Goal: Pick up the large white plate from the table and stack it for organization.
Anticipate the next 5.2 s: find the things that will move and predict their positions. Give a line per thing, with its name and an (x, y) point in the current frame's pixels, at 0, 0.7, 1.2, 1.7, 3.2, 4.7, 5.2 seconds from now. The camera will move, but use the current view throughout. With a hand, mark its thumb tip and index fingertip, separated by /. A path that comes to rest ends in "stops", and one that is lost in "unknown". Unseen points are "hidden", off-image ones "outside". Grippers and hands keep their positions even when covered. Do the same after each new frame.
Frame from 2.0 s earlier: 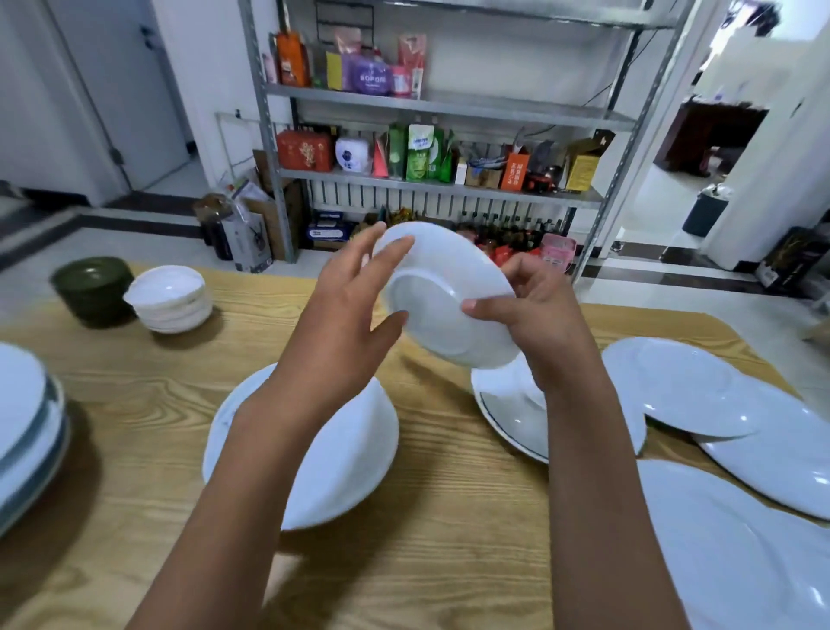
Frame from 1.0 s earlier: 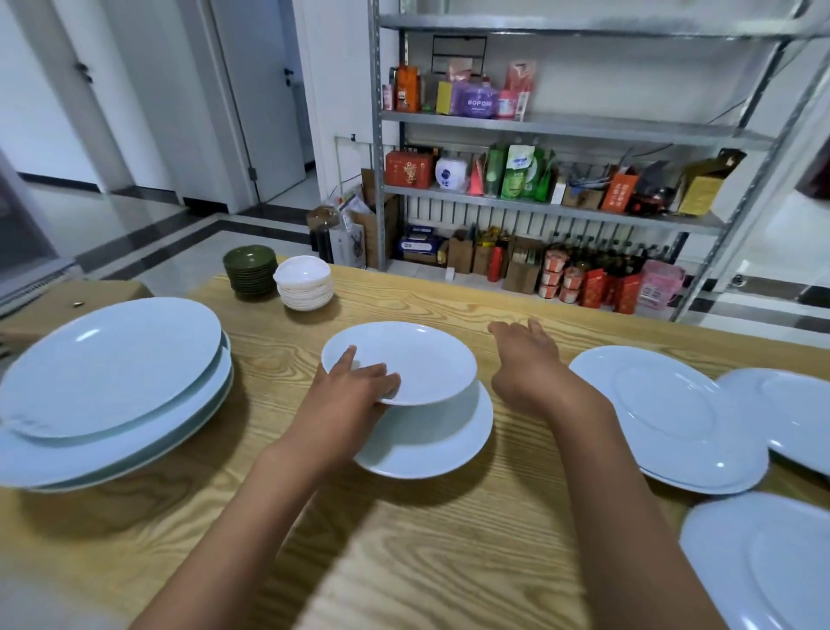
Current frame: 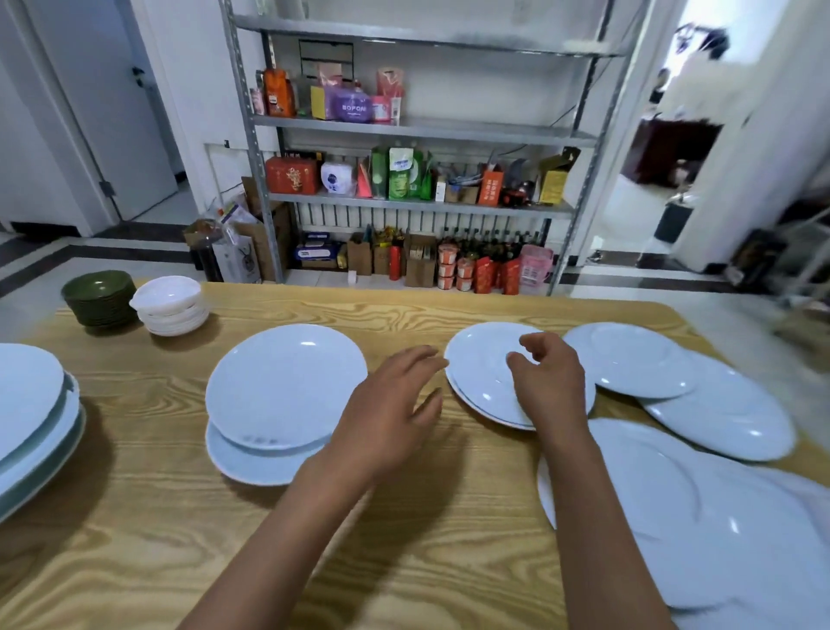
white plate with printed rim: (508, 372) (507, 369) (502, 367) (458, 291) (285, 401) stops
large white plate: hidden (537, 422) (537, 422) (537, 422) (522, 376) outside outside
left hand: (442, 389)/(449, 356) (483, 397)/(462, 361) (470, 370)/(463, 371) (413, 344)/(420, 338) (389, 458)/(400, 428) outside outside
right hand: (516, 352)/(522, 336) (506, 367)/(548, 375) (510, 361)/(540, 365) (457, 359)/(447, 326) (497, 431)/(493, 392) (50, 418)/(29, 351) (56, 441)/(82, 389)

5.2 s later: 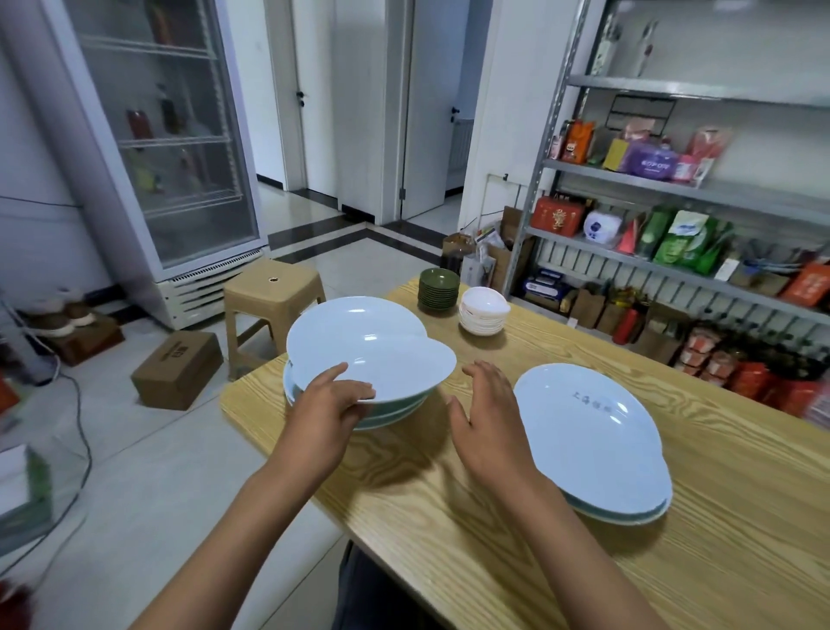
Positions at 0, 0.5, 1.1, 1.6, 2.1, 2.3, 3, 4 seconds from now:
large white plate: (376, 368) (362, 357) (343, 352) stops
white plate with printed rim: outside outside outside outside outside outside (565, 340) (370, 331)
left hand: (360, 407)/(374, 389) (413, 416)/(408, 381) outside/(811, 586) outside outside outside (540, 408)/(547, 363) (381, 366)/(373, 360)
right hand: (451, 392)/(465, 362) (474, 407)/(490, 366) outside outside outside outside (597, 404)/(574, 385) (449, 366)/(446, 350)

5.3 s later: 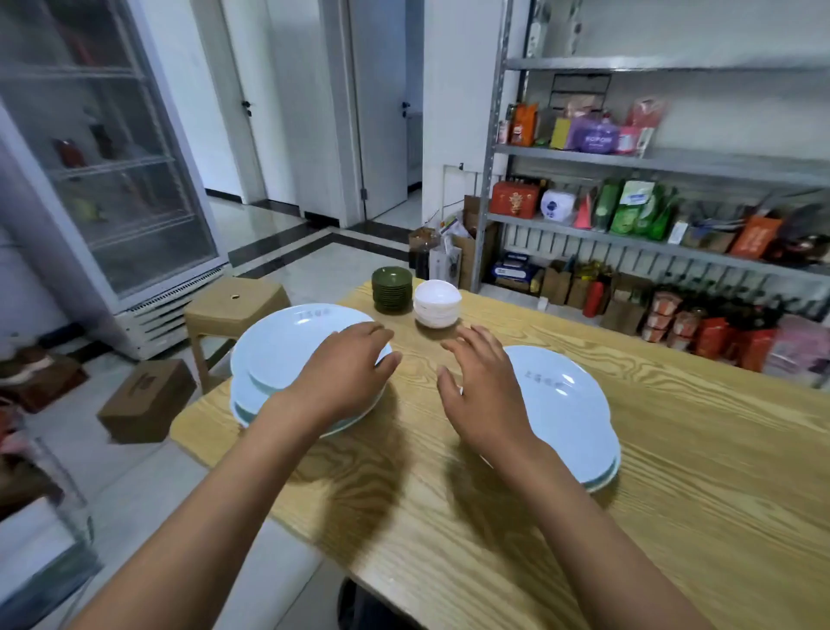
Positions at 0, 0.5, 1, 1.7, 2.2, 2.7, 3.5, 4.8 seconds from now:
white plate with printed rim: (311, 346) (303, 345) (344, 314) (542, 369) (547, 384) stops
white plate with printed rim: outside outside outside outside outside outside outside (645, 351)
left hand: (398, 347)/(394, 326) (328, 385)/(328, 383) (318, 363)/(343, 333) (488, 442)/(533, 410) (526, 440)/(540, 437) (690, 462)/(675, 447) (788, 510)/(775, 469) (603, 430)/(620, 389)
right hand: (442, 366)/(442, 341) (391, 366)/(396, 340) (459, 354)/(461, 327) (665, 427)/(670, 402) (677, 459)/(680, 439) (826, 490)/outside outside (670, 430)/(654, 400)

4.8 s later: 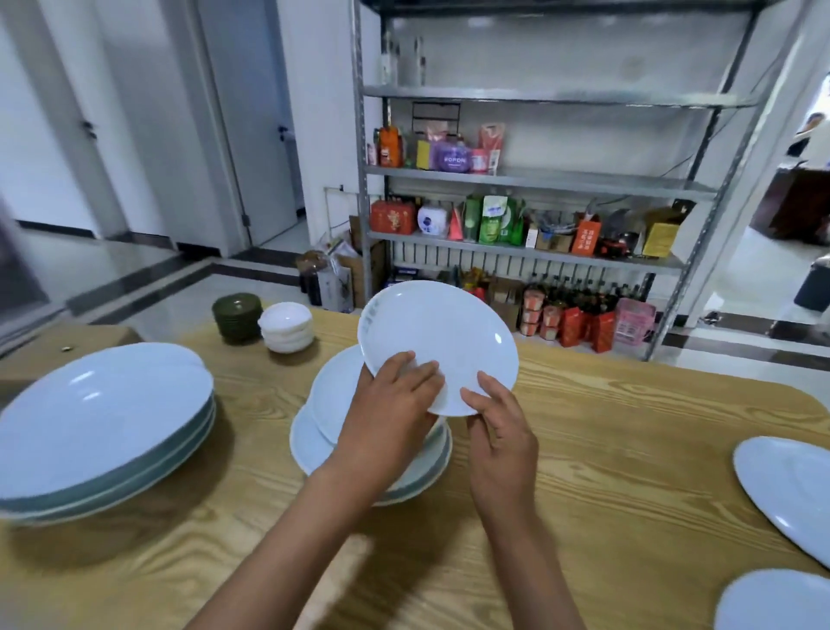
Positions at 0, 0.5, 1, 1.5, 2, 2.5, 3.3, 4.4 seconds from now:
white plate with printed rim: (438, 347) (184, 330) (213, 363) (375, 412) stops
small white bowl: outside outside outside outside outside outside outside (642, 419)
left hand: (421, 430)/(432, 387) (205, 402)/(197, 371) (219, 418)/(214, 371) (378, 468)/(363, 454) (400, 470)/(384, 459) (636, 570)/(630, 538) outside (630, 473)/(632, 429)
right hand: (477, 418)/(459, 392) (249, 394)/(219, 371) (340, 392)/(342, 344) (491, 464)/(495, 420) (515, 494)/(523, 442) (712, 611)/(723, 563) outside (650, 419)/(630, 383)

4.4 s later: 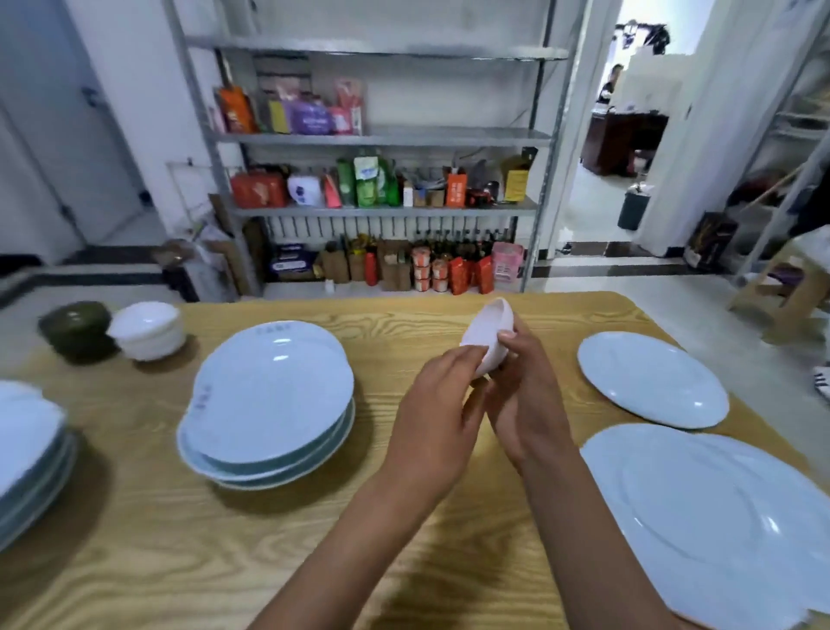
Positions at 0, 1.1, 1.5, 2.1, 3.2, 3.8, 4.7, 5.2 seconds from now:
small white bowl: (488, 336) (133, 308) (133, 316) stops
large white plate: (694, 520) (694, 520) (694, 520) (694, 520) (683, 515) (657, 485) (78, 361) outside
left hand: (489, 383)/(487, 348) (102, 327)/(113, 326) (116, 336)/(125, 329) (337, 354)/(365, 307) (607, 525)/(613, 496) (560, 491)/(574, 469) (202, 422)/(196, 398) outside
right hand: (496, 336)/(483, 310) (157, 335)/(149, 316) (168, 336)/(164, 318) (398, 347)/(397, 326) outside/(812, 617) (688, 523)/(685, 523) (281, 386)/(254, 379) (15, 462)/outside

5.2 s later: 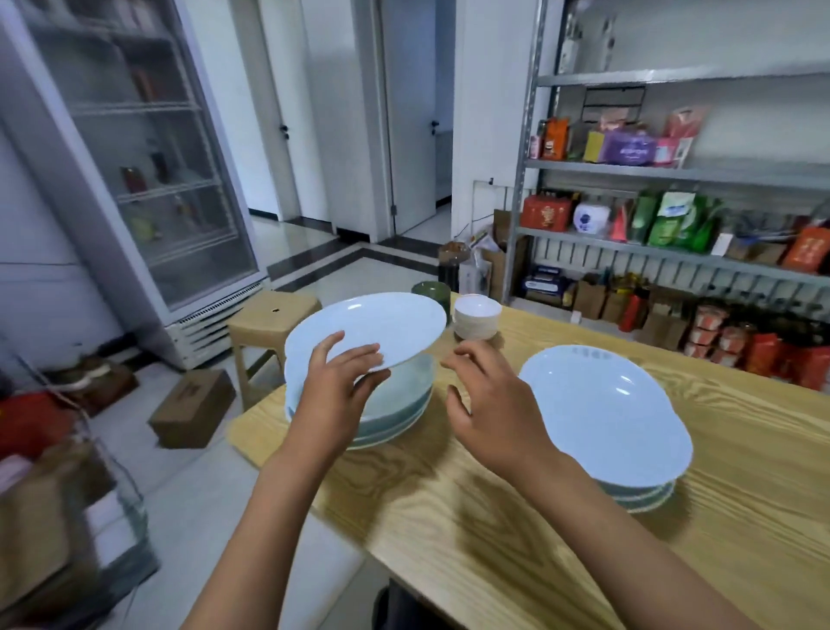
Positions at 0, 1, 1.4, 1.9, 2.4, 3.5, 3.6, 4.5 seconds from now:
large white plate: (367, 334) (370, 352) (523, 372) stops
plain white plate: hidden hidden hidden hidden outside outside outside (620, 384)
left hand: (382, 372)/(381, 358) (422, 370)/(411, 337) (696, 414)/(676, 370) outside outside outside outside (594, 424)/(618, 402)
right hand: (453, 390)/(444, 363) (466, 386)/(459, 372) (734, 430)/(722, 407) outside unknown

